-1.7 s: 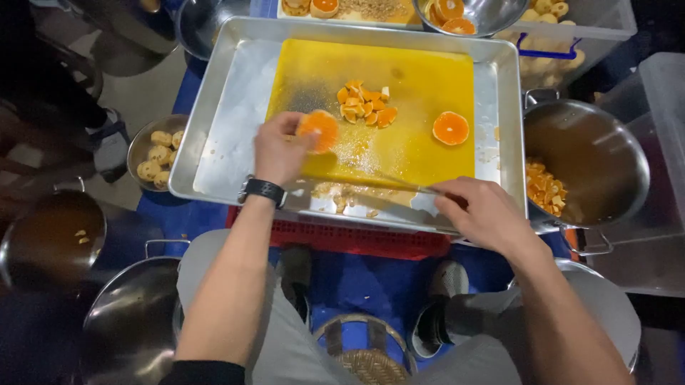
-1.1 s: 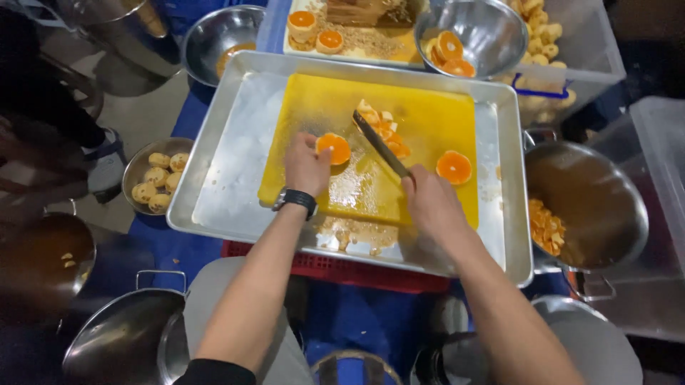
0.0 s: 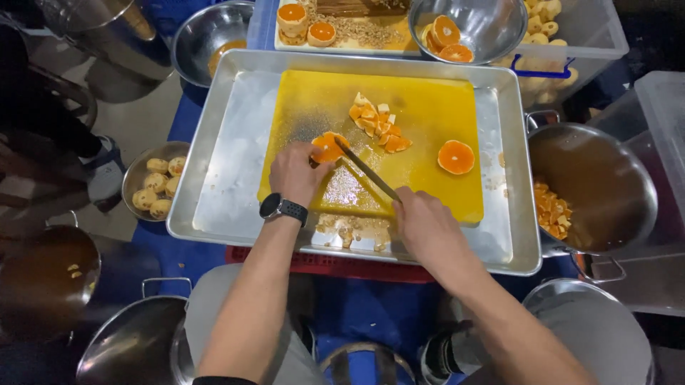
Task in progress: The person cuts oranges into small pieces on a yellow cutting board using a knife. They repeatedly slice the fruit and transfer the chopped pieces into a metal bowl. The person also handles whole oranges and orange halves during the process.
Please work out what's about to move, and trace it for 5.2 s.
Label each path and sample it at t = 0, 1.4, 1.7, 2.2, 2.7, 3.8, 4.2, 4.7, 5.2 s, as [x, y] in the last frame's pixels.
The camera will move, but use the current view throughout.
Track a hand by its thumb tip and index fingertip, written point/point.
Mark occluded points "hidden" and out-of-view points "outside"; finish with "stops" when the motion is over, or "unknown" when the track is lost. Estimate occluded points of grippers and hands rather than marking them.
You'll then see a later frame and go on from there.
knife with red handle: [380, 183] [409, 186] [385, 170] [376, 177] [381, 168] [381, 184] [371, 178] [360, 174] [445, 137]
orange slice: [329, 148] [342, 147] [343, 152] [341, 152] [340, 151] [345, 150] [345, 148] [345, 146] [335, 155]
left hand: [329, 165]/[320, 154] [345, 165]/[343, 136] [351, 174]/[333, 140] [349, 163]/[337, 145] [336, 169]/[328, 154] [350, 166]/[338, 154] [345, 164]/[333, 158] [345, 163]/[333, 159] [340, 169]/[330, 155]
right hand: [399, 199]/[397, 205] [423, 207]/[421, 209] [398, 186]/[399, 187] [393, 197]/[392, 196] [395, 188]/[396, 187] [403, 208]/[398, 205] [389, 198]/[390, 200] [382, 200]/[380, 193] [462, 166]/[461, 162]

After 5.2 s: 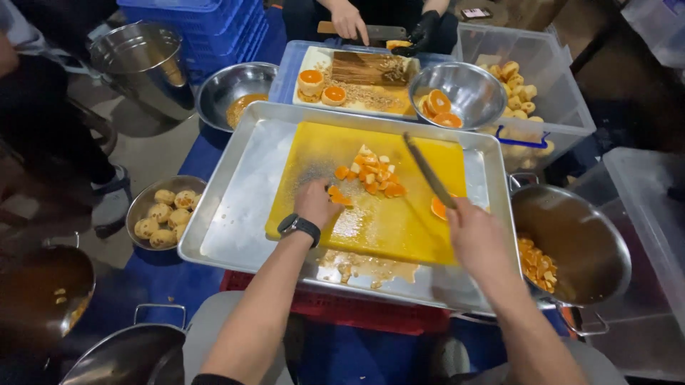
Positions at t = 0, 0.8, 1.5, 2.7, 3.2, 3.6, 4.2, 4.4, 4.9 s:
knife with red handle: [437, 186] [471, 208] [369, 222] [340, 208] [423, 252] [394, 229] [364, 221] [351, 209] [371, 216]
orange slice: [440, 207] [425, 211] [332, 197] [333, 195] [334, 200] stops
left hand: [342, 209]/[333, 196] [422, 219]/[416, 200] [334, 213]/[330, 199] [331, 213]/[327, 203] [308, 211]/[343, 179] [340, 222]/[331, 198] [340, 213]/[336, 200] [339, 214]/[335, 201] [340, 213]/[333, 205]
right hand: [451, 211]/[450, 208] [484, 234]/[480, 227] [386, 241]/[386, 235] [357, 227]/[356, 223] [441, 274]/[442, 279] [408, 249]/[412, 256] [381, 240]/[381, 244] [369, 230]/[368, 233] [386, 236]/[386, 236]

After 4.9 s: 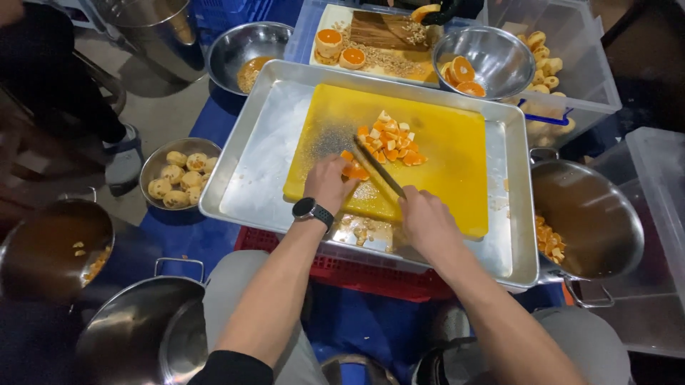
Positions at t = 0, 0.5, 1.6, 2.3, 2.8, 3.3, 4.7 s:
knife with red handle: [391, 182] [362, 173] [439, 174] [460, 170] [653, 234] [644, 232] [501, 203]
pile of chopped orange pieces: [390, 140] [390, 140] [403, 134] [409, 115] [560, 176] [531, 239] [531, 239]
left hand: [357, 179]/[350, 171] [354, 179]/[350, 171] [430, 132]/[411, 128] [440, 115]/[428, 111] [600, 179]/[575, 163] [538, 147]/[530, 143] [461, 136]/[468, 131]
right hand: [405, 202]/[404, 202] [381, 194]/[377, 190] [446, 192]/[440, 195] [461, 183]/[455, 192] [654, 249]/[645, 251] [636, 252]/[643, 248] [502, 210]/[503, 225]

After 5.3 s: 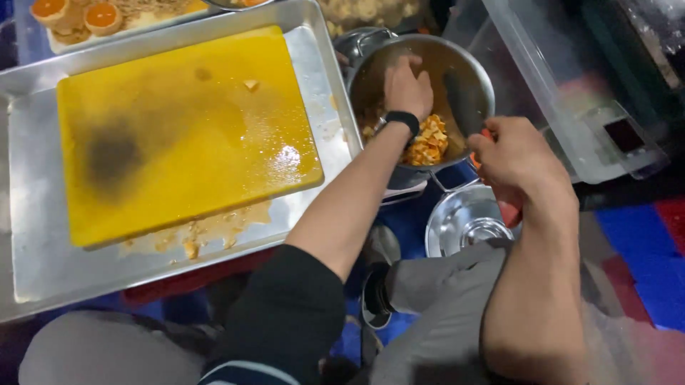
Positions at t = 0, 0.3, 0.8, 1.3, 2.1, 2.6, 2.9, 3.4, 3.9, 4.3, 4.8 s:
knife with red handle: [471, 128] [401, 107] [297, 159] [479, 118] [314, 97] [317, 104] [318, 104] [320, 101] [319, 101] [318, 102] [319, 88]
orange slice: outside outside outside outside outside outside outside outside outside [248, 6] outside
left hand: [422, 73]/[421, 63] [320, 50]/[320, 32] [249, 111]/[248, 103] [396, 88]/[405, 80] outside outside outside outside outside outside outside
right hand: [475, 136]/[473, 154] [408, 130]/[403, 123] [312, 168]/[310, 162] [489, 141]/[483, 146] [331, 125]/[329, 106] [336, 132]/[336, 116] [335, 132]/[336, 115] [338, 130]/[338, 115] [337, 127]/[337, 116] [339, 131]/[339, 116] [332, 118]/[334, 101]

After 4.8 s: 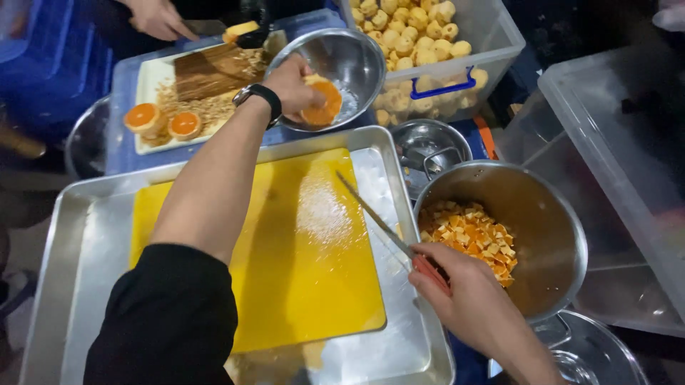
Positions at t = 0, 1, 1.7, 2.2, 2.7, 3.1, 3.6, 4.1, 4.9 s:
knife with red handle: [394, 237] [272, 301] [285, 292] [277, 291] [272, 291] [270, 253] [264, 299] [256, 277] [316, 289]
orange slice: [319, 102] [200, 236] [270, 232] [276, 219] [274, 219] [273, 219] [275, 218] [274, 217] [287, 232]
orange slice: [318, 107] [188, 226] stops
orange slice: [315, 110] [151, 258] stops
left hand: [325, 101]/[310, 79] [177, 246]/[165, 238] [274, 253]/[257, 220] [280, 242]/[268, 220] [277, 245]/[261, 218] [274, 243]/[258, 223] [271, 245]/[258, 231] [272, 247]/[255, 233] [294, 269]/[269, 230]
right hand: [408, 279]/[408, 249] [288, 332]/[301, 301] [293, 318]/[305, 315] [289, 321]/[299, 331] [285, 325]/[298, 332] [281, 279]/[294, 288] [276, 332]/[295, 331] [263, 300]/[284, 315] [326, 319]/[326, 334]

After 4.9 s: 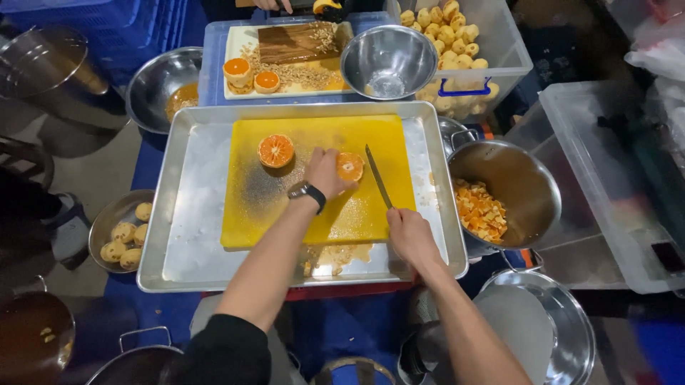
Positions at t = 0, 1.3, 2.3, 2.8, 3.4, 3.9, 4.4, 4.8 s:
knife with red handle: [383, 191] [359, 190] [355, 190] [358, 191] [361, 199] [353, 203] [345, 186] [357, 207]
orange slice: [275, 150] [275, 150] [275, 150] [277, 150] [325, 178] [333, 175] stops
left hand: [356, 189]/[339, 160] [346, 180]/[339, 163] [339, 182]/[333, 169] [283, 166]/[264, 134] [335, 199]/[313, 171] [335, 187]/[326, 164] [334, 189]/[328, 165] [331, 190]/[323, 170]
right hand: [390, 209]/[384, 225] [367, 207]/[366, 224] [367, 207]/[366, 220] [368, 207]/[368, 224] [370, 217]/[371, 229] [366, 221]/[366, 231] [354, 199]/[356, 215] [368, 222]/[369, 242]

